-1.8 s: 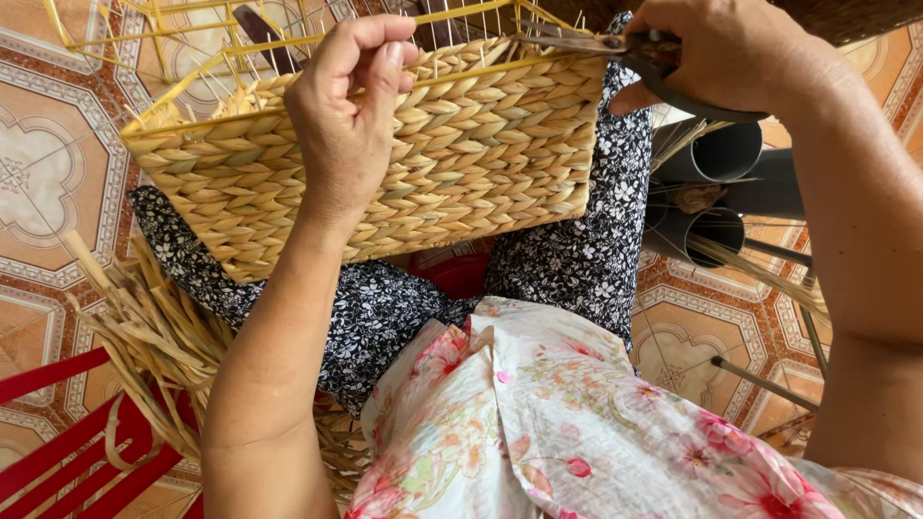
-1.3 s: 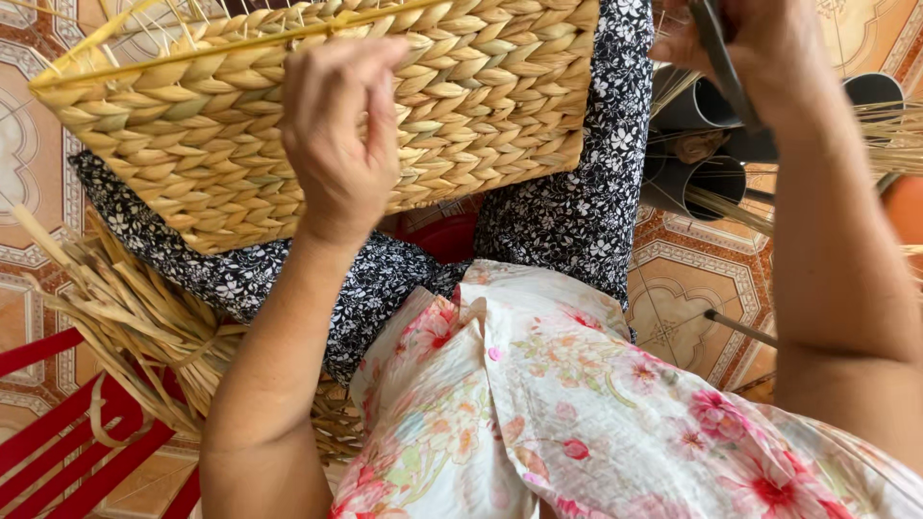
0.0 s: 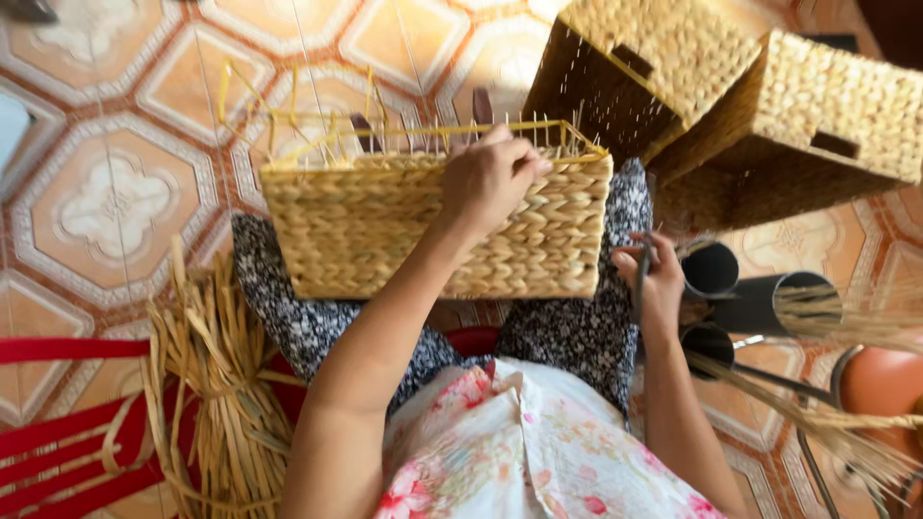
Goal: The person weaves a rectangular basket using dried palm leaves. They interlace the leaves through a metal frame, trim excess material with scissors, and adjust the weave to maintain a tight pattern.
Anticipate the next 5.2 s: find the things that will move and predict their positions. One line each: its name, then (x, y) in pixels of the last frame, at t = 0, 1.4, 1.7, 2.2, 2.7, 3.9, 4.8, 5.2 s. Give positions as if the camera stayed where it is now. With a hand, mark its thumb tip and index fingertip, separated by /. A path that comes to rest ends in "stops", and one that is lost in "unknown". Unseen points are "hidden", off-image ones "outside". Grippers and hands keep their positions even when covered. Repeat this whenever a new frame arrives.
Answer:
unfinished woven basket with yellow metal frame: (433, 213) (432, 190) (412, 200) (422, 203) (408, 197) (425, 189) (430, 187) (461, 182)
metal scissors with dark handles: (642, 277) (574, 250) (524, 275) (538, 278) (554, 249) (494, 247) (557, 220) (669, 141)
left hand: (548, 159)/(529, 168) (286, 127)/(285, 96) (425, 161)/(425, 155) (427, 163)/(426, 167) (365, 156)/(371, 176) (309, 145)/(331, 171) (277, 156)/(303, 175) (232, 176)/(254, 173)
right hand: (618, 249)/(636, 233) (519, 257)/(558, 219) (482, 283)/(518, 237) (490, 293)/(525, 245) (518, 265)/(534, 229) (480, 287)/(493, 231) (529, 239)/(541, 217) (634, 158)/(634, 131)

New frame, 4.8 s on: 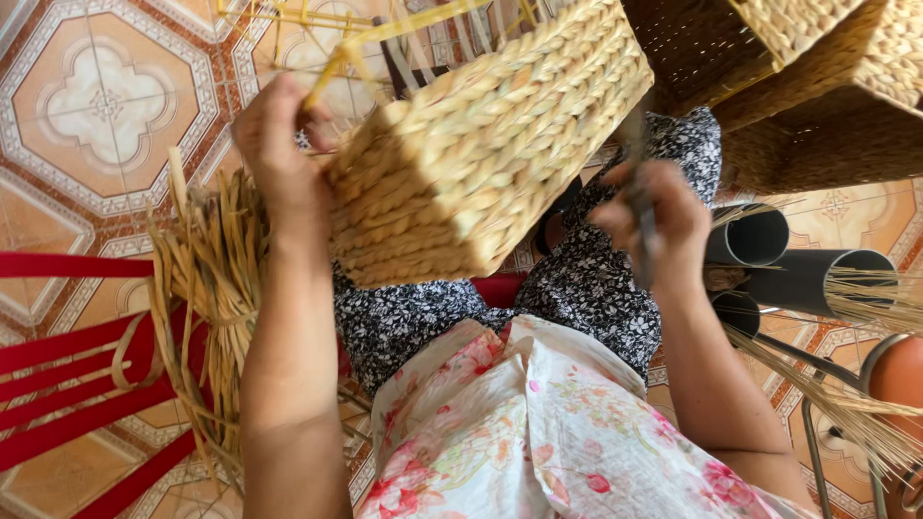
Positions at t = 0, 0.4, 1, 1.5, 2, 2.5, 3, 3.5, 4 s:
unfinished woven basket with yellow metal frame: (476, 127) (515, 122) (480, 100) (520, 92) (514, 104) (493, 98) (382, 85) (405, 89) (507, 57)
metal scissors with dark handles: (639, 187) (815, 86) (751, 139) (721, 214) (653, 226) (709, 217) (620, 232) (634, 176) (697, 115)
left hand: (279, 82)/(314, 106) (222, 97)/(249, 90) (205, 13)/(279, 15) (263, 51)/(278, 56) (309, 60)/(270, 36) outside/(326, 19) outside (168, 11)/(232, 31) outside/(332, 37)
right hand: (599, 208)/(617, 180) (758, 106)/(763, 64) (713, 145)/(727, 118) (645, 224)/(703, 167) (595, 238)/(628, 193) (642, 236)/(660, 192) (578, 241)/(604, 192) (596, 188)/(597, 169) (688, 124)/(657, 101)

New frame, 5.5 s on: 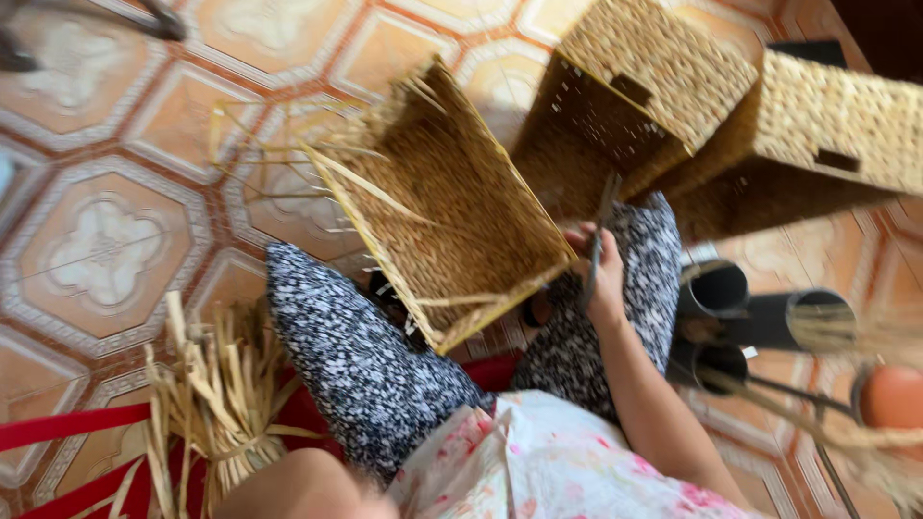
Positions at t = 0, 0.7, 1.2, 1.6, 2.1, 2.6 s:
metal scissors with dark handles: (600, 238) (589, 231) (568, 228) (561, 238) (550, 234) (526, 208)
left hand: (505, 410)/(497, 380) (587, 482)/(581, 449) (685, 470)/(690, 447) (722, 471)/(734, 454) (673, 406)/(684, 395) (366, 279)/(351, 273)
right hand: (571, 257)/(583, 221) (566, 255)/(574, 218) (545, 241)/(563, 217) (539, 248)/(549, 225) (538, 249)/(548, 224) (508, 222)/(516, 188)

